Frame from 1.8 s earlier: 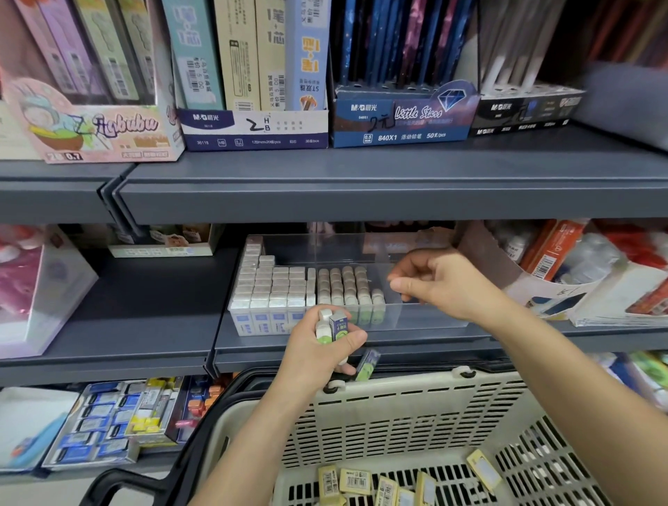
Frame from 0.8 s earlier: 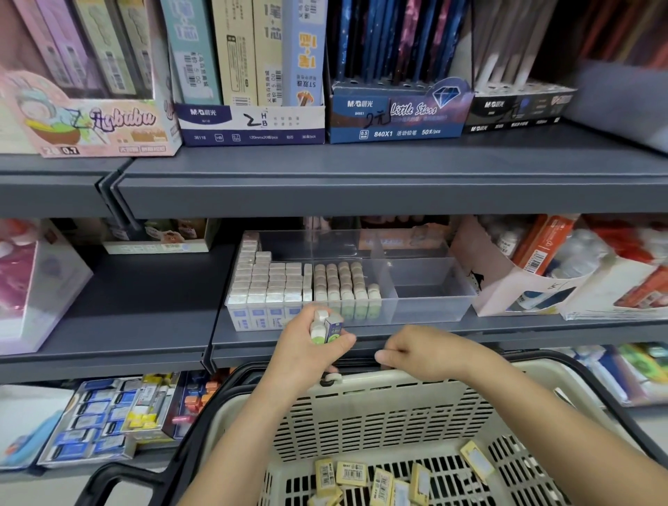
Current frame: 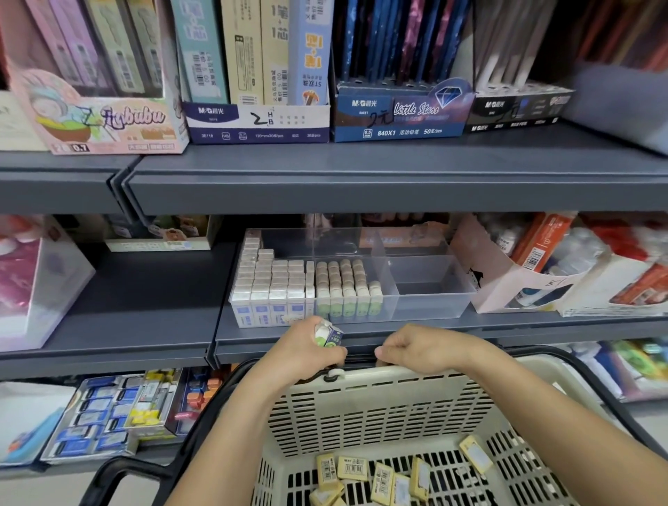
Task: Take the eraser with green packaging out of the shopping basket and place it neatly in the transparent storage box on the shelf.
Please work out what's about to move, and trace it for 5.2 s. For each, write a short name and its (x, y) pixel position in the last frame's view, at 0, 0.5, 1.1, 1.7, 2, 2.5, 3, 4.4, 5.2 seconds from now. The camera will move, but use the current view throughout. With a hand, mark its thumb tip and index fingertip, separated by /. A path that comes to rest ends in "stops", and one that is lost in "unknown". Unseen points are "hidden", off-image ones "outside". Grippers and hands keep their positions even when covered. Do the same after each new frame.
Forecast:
green and navy eraser: (334, 337) (339, 339) (336, 340) (368, 315) (373, 314) (381, 262) (372, 280) (371, 275) (373, 275)
green and navy eraser: (325, 327) (328, 331) (325, 332) (335, 317) (345, 310) (336, 307) (339, 305) (337, 298) (339, 299)
green and navy eraser: (322, 336) (324, 337) (317, 346) (318, 324) (330, 317) (323, 314) (326, 313) (319, 316) (320, 317)
left hand: (347, 355)/(338, 342) (350, 364)/(344, 359) (352, 351)/(345, 336) (356, 323)/(351, 316) (364, 311)/(356, 307) (350, 307)/(346, 305) (352, 313)/(348, 303) (345, 301)/(352, 303) (347, 302)/(356, 305)
right hand: (370, 349)/(377, 371) (366, 353)/(389, 370) (354, 329)/(354, 323) (376, 300)/(373, 292) (369, 319)/(362, 302) (391, 255)/(385, 256) (376, 271)/(371, 278) (376, 261)/(366, 266) (370, 258)/(365, 264)

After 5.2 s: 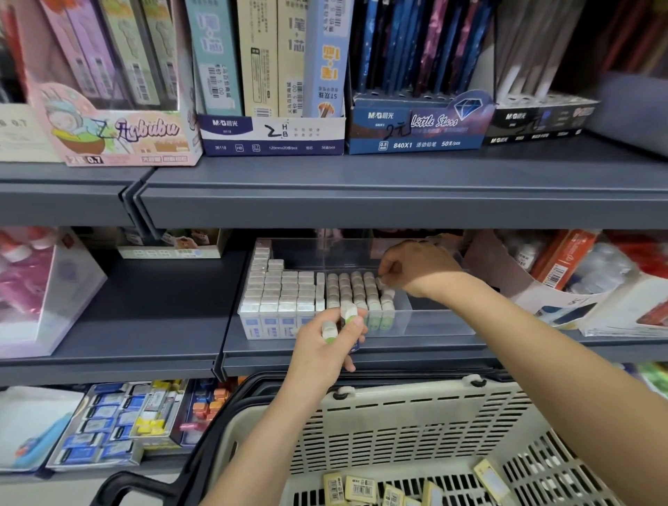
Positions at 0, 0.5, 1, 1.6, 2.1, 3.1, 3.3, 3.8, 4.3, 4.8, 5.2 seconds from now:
green and navy eraser: (350, 313) (350, 313) (349, 314) (394, 274) (383, 275) (385, 286) stops
green and navy eraser: (330, 332) (329, 331) (329, 331) (326, 331) (331, 318) (337, 327) (336, 327) (323, 313) (317, 309) (353, 316) (381, 310)
left hand: (358, 316)/(368, 320) (358, 317)/(368, 317) (359, 316)/(368, 314) (354, 312)/(361, 317) (339, 329)/(338, 321) (336, 324)/(340, 327) (335, 324)/(338, 326) (324, 317)/(329, 318) (321, 312)/(327, 309) (356, 321)/(361, 303) (349, 320)/(352, 306)
right hand: (382, 270)/(376, 276) (380, 280)/(380, 279) (385, 277)/(382, 276) (396, 253)/(390, 250) (384, 262)/(380, 262) (358, 236)/(367, 264) (360, 245)/(359, 278) (360, 279)/(354, 280) (360, 272)/(351, 281) (380, 270)/(378, 281) (387, 284)/(382, 280)

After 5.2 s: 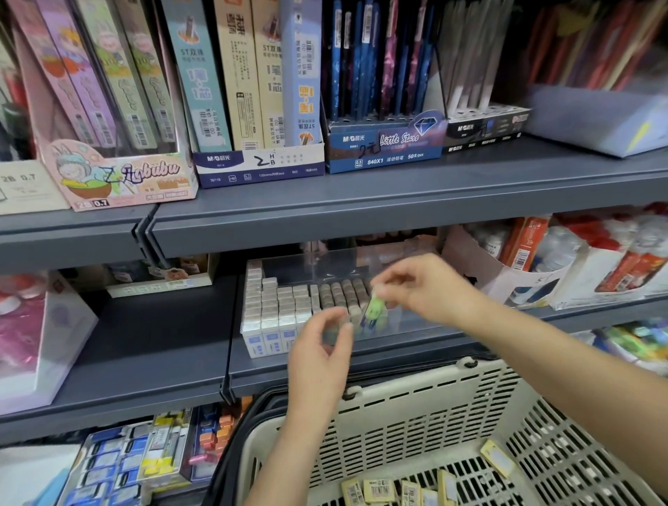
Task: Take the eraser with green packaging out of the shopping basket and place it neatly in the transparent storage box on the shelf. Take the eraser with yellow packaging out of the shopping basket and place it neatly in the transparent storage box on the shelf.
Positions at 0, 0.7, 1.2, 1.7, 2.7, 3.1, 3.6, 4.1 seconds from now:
green and navy eraser: (375, 310) (393, 312) stops
yellow eraser: hidden hidden hidden hidden (386, 504) outside (366, 497) (359, 500)
left hand: (347, 323)/(348, 310) (342, 329)/(337, 307) (380, 364)/(386, 352) (388, 475)/(389, 465) (408, 483)/(421, 492) (412, 471)/(433, 489) (395, 494)/(395, 492) (397, 495)/(395, 503)
right hand: (377, 285)/(372, 282) (388, 299)/(389, 298) (429, 349)/(423, 345) outside/(428, 471) outside/(414, 498) (414, 465)/(421, 481) outside/(436, 466) (417, 495)/(422, 486)

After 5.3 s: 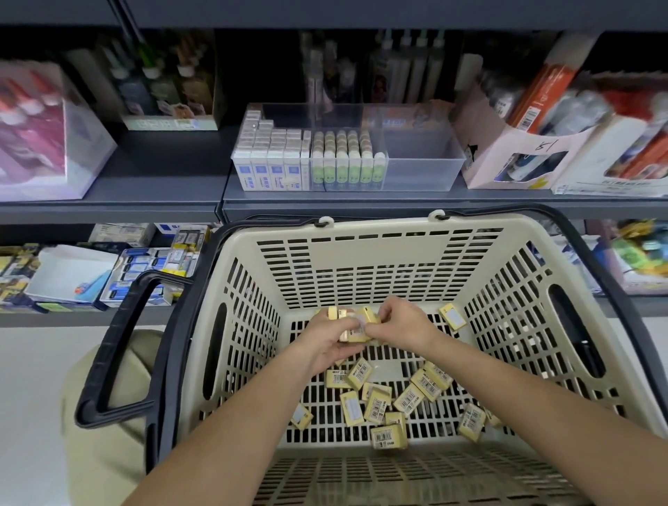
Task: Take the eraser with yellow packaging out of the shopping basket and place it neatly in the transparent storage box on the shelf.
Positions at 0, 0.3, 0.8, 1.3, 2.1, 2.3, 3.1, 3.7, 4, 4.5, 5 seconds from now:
yellow eraser: hidden hidden (392, 248) (408, 138) hidden hidden (392, 165) stops
yellow eraser: hidden hidden (366, 230) (366, 190) (367, 181) (373, 171) (396, 157) hidden hidden hidden (396, 166)
yellow eraser: hidden hidden (355, 231) (355, 192) (351, 183) (349, 182) (352, 176) (352, 178) (367, 164) (365, 164) (399, 152)
yellow eraser: hidden hidden (341, 220) (340, 181) (337, 168) (332, 170) (330, 172) (330, 175) (332, 170) (330, 175) (338, 174)
yellow eraser: (333, 313) (340, 299) (327, 220) (328, 182) (327, 169) (322, 171) (316, 170) stops
left hand: (362, 325)/(355, 314) (378, 297)/(367, 294) (367, 225)/(360, 213) (362, 186)/(357, 166) (361, 169)/(358, 160) (354, 170)/(353, 161) (352, 164)/(347, 160) (354, 173)/(349, 161) (355, 169)/(352, 161) (355, 172)/(352, 162) (345, 160)/(348, 162)
right hand: (364, 328)/(379, 323) (355, 318)/(378, 303) (398, 243)/(390, 227) (420, 124)/(416, 114) (363, 159)/(361, 162) (376, 160)/(374, 156) (400, 147)/(395, 144) (355, 147)/(352, 149) (367, 147)/(362, 146) (378, 151)/(371, 145) (404, 144)/(397, 142)

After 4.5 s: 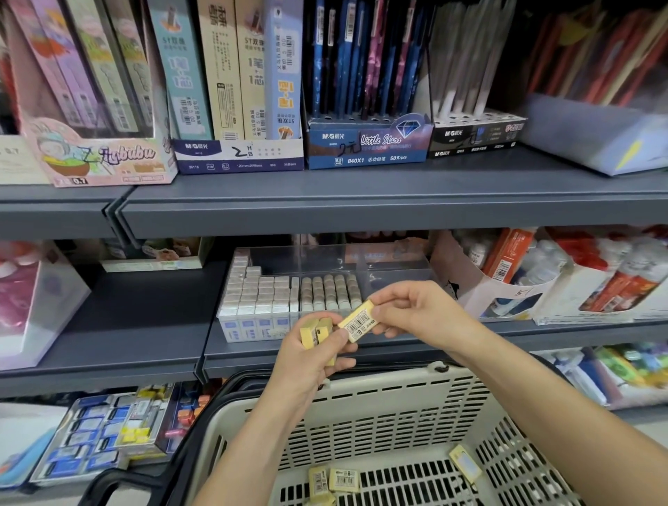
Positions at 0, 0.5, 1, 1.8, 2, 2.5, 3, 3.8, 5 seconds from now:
yellow eraser: (358, 321) (385, 292) hidden hidden hidden (382, 297) stops
yellow eraser: (323, 333) (330, 331) (335, 329) (356, 340) (383, 292) stops
yellow eraser: (309, 337) (309, 333) (311, 333) (322, 338) (312, 333) (333, 327) (345, 337) (379, 286) (378, 283)
left hand: (348, 332)/(344, 319) (338, 323)/(339, 315) (339, 331)/(341, 313) (346, 329)/(357, 327) (334, 327)/(336, 318) (334, 329)/(342, 315) (336, 334)/(345, 317) (355, 357)/(354, 348) (290, 501)/(294, 489)
right hand: (371, 313)/(363, 307) (390, 286)/(382, 283) (355, 289)/(358, 302) (368, 330)/(354, 318) (393, 284)/(387, 277) (382, 283)/(373, 282) (348, 318)/(341, 316) (384, 280)/(381, 277) outside/(329, 479)

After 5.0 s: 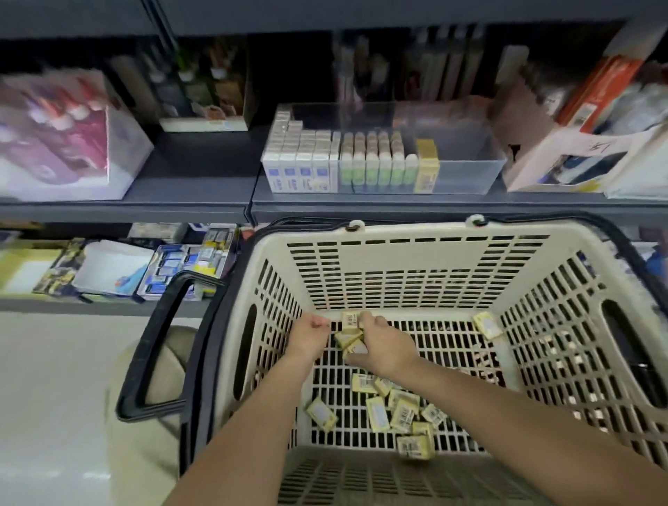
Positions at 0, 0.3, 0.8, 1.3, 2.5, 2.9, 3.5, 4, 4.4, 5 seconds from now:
yellow eraser: hidden hidden hidden hidden (371, 329) (412, 319) (468, 116) (445, 177) hidden hidden
yellow eraser: hidden hidden hidden (389, 344) (355, 304) (391, 283) (396, 153) (407, 161) (413, 149) (440, 153)
bunch of yellow erasers: (351, 342) (356, 344) (361, 350) (358, 338) (338, 324) (365, 295) (372, 172) (381, 174) (387, 166) (404, 169)
left hand: (325, 326)/(329, 321) (340, 338)/(347, 334) (341, 327)/(353, 343) (373, 324)/(377, 329) (358, 307)/(349, 303) (394, 286)/(384, 272) (400, 157)/(388, 148) (407, 166)/(403, 154) (417, 152)/(409, 149) (431, 163)/(427, 148)
right hand: (344, 359)/(359, 320) (358, 361)/(346, 321) (354, 361)/(350, 330) (368, 342)/(372, 320) (377, 345)/(367, 312) (402, 343)/(407, 304) (482, 115)/(474, 104) (453, 148)/(443, 154) (413, 157)/(411, 153) (451, 162)/(449, 136)

